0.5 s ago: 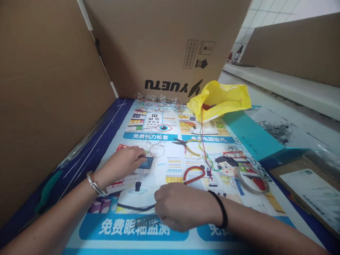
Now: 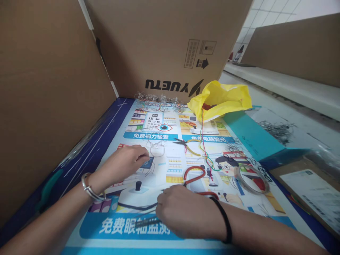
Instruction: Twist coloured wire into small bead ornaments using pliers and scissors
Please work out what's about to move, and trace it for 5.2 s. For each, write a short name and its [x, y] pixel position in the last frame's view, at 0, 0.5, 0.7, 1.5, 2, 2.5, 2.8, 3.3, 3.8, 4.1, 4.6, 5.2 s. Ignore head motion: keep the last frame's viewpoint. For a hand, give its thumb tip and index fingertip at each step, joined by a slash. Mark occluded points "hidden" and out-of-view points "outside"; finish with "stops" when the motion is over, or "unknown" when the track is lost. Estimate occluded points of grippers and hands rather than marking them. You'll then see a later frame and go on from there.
thin silver wire ornament: [152, 158] [159, 168] [161, 175] [163, 169] [161, 163] [162, 162] [163, 162] [162, 163] [161, 163] [155, 157] [146, 155] [152, 161]
left hand: [148, 157]/[149, 161] [156, 170]/[157, 178] [156, 178]/[161, 183] [154, 175]/[156, 180] [151, 167]/[157, 171] [160, 164]/[161, 163] [161, 164]/[160, 165] [162, 162]/[159, 166] [161, 160]/[158, 165] [154, 156]/[150, 159] [144, 158]/[141, 162] [149, 161]/[151, 167]
right hand: [166, 220]/[168, 219] [173, 193]/[173, 196] [173, 185]/[170, 186] [174, 175]/[171, 177] [171, 168]/[168, 170] [164, 163]/[167, 162] [165, 161]/[168, 160] [163, 164]/[165, 163] [162, 164]/[166, 163] [161, 179]/[162, 175] [165, 215]/[165, 216] [171, 195]/[168, 199]

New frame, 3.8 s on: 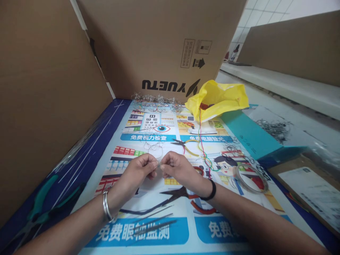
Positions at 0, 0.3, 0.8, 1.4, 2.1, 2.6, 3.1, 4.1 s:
thin silver wire ornament: [159, 165] [153, 159] [144, 158] [149, 163] [160, 170] [161, 166] [160, 162] [163, 164]
left hand: [159, 162]/[156, 168] [152, 158]/[147, 162] [141, 160]/[139, 164] [146, 164]/[148, 170] [151, 176]/[152, 179] [148, 172]/[154, 174] [153, 164]/[158, 163] [164, 165]/[162, 167]
right hand: [160, 167]/[164, 165] [159, 182]/[160, 177] [164, 219]/[164, 220] [170, 199]/[167, 203] [173, 174]/[170, 178] [172, 167]/[168, 171] [164, 162]/[164, 162] [163, 158]/[165, 158]

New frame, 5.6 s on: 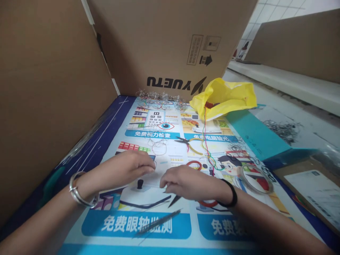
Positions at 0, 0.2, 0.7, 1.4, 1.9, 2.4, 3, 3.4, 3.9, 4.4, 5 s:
thin silver wire ornament: [158, 168] [163, 176] [164, 167] [163, 161] [163, 159] [163, 158] [165, 162] [153, 149] [151, 149] [151, 151] [150, 145]
yellow-handled pliers: [187, 142] [187, 142] [187, 142] [187, 142] [187, 142] [187, 142] [187, 142] [187, 142] [188, 141] [190, 155] [199, 131]
left hand: [154, 168]/[155, 174] [157, 178]/[158, 185] [154, 172]/[156, 176] [152, 167]/[157, 170] [159, 161]/[160, 161] [164, 157]/[163, 159] [163, 164]/[161, 169] [152, 149]/[149, 153] [151, 147]/[147, 152] [151, 145]/[148, 150] [149, 143]/[146, 148]
right hand: [168, 188]/[163, 193] [169, 179]/[167, 185] [176, 171]/[171, 174] [172, 163]/[169, 167] [166, 159]/[167, 158] [166, 155]/[167, 156] [168, 165]/[166, 165] [181, 148]/[180, 143] [190, 143]/[189, 142] [185, 139]/[183, 145] [191, 134]/[189, 132]

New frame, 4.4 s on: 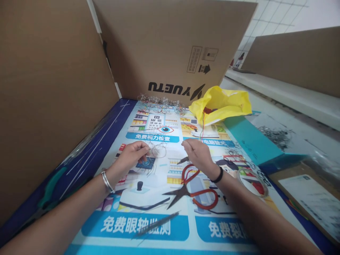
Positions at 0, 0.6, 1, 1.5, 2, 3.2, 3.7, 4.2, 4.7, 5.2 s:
thin silver wire ornament: [152, 153] [151, 148] [155, 146] [155, 142] [160, 150] [161, 160] [161, 160] [161, 152] [161, 159] [161, 159]
yellow-handled pliers: [189, 158] [197, 135] [203, 133] [204, 133] [179, 155] stops
left hand: [151, 148]/[148, 152] [150, 146]/[147, 150] [154, 141]/[150, 143] [154, 136]/[150, 138] [155, 142]/[153, 145] [160, 150]/[158, 152] [161, 151]/[158, 152] [157, 142]/[153, 147] [162, 148]/[158, 153] [163, 149]/[159, 153]
right hand: [184, 143]/[182, 148] [190, 138]/[188, 136] [193, 136]/[192, 137] [192, 137]/[193, 133] [174, 156]/[177, 151] [179, 151]/[180, 150] stops

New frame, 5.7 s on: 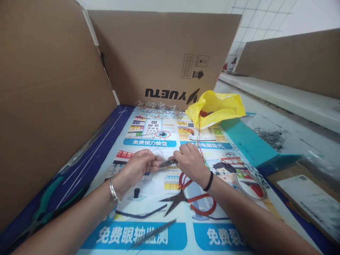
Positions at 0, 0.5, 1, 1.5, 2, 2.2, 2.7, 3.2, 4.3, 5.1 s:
thin silver wire ornament: [157, 165] [158, 161] [157, 162] [155, 158] [152, 160] [153, 166] [154, 168] [154, 168] [154, 165] [156, 167]
yellow-handled pliers: [173, 161] [173, 161] [174, 163] [174, 160] [173, 161] [170, 165] [170, 165] [170, 165] [168, 165] [169, 169]
left hand: [159, 154]/[154, 159] [159, 151]/[154, 156] [158, 155]/[158, 159] [156, 153]/[154, 158] [151, 157]/[151, 158] [153, 159]/[154, 161] [156, 161]/[155, 163] [156, 163]/[156, 164] [157, 158]/[155, 162] [155, 161]/[156, 164]
right hand: [174, 156]/[178, 157] [177, 161]/[177, 160] [176, 165]/[178, 164] [176, 161]/[177, 158] [173, 158]/[174, 154] [172, 159]/[173, 156] [171, 159]/[174, 158] [170, 159]/[174, 160] [172, 160]/[175, 162] [173, 170]/[174, 168]

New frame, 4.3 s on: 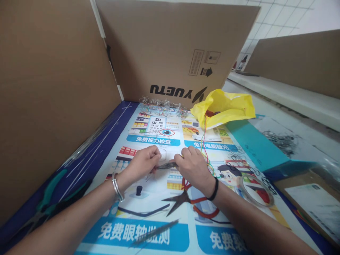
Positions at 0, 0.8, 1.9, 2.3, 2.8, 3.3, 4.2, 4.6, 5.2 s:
thin silver wire ornament: [158, 164] [160, 166] [153, 162] [152, 161] [154, 163] [154, 161] [152, 161] [154, 155] [163, 157]
yellow-handled pliers: [172, 164] [173, 168] [183, 154] [181, 154] [176, 160] [176, 162] [172, 164] [178, 162] [185, 157]
left hand: [161, 157]/[159, 160] [159, 160]/[160, 163] [147, 161]/[146, 164] [145, 158]/[143, 164] [148, 160]/[147, 166] [149, 159]/[148, 163] [148, 147]/[147, 150] [150, 150]/[149, 152] [161, 154]/[158, 158]
right hand: [176, 159]/[179, 162] [176, 169]/[178, 168] [178, 155]/[180, 157] [177, 157]/[178, 156] [172, 165]/[177, 160] [176, 165]/[178, 165] [173, 166]/[174, 165] [179, 165]/[180, 165] [176, 157]/[178, 161]

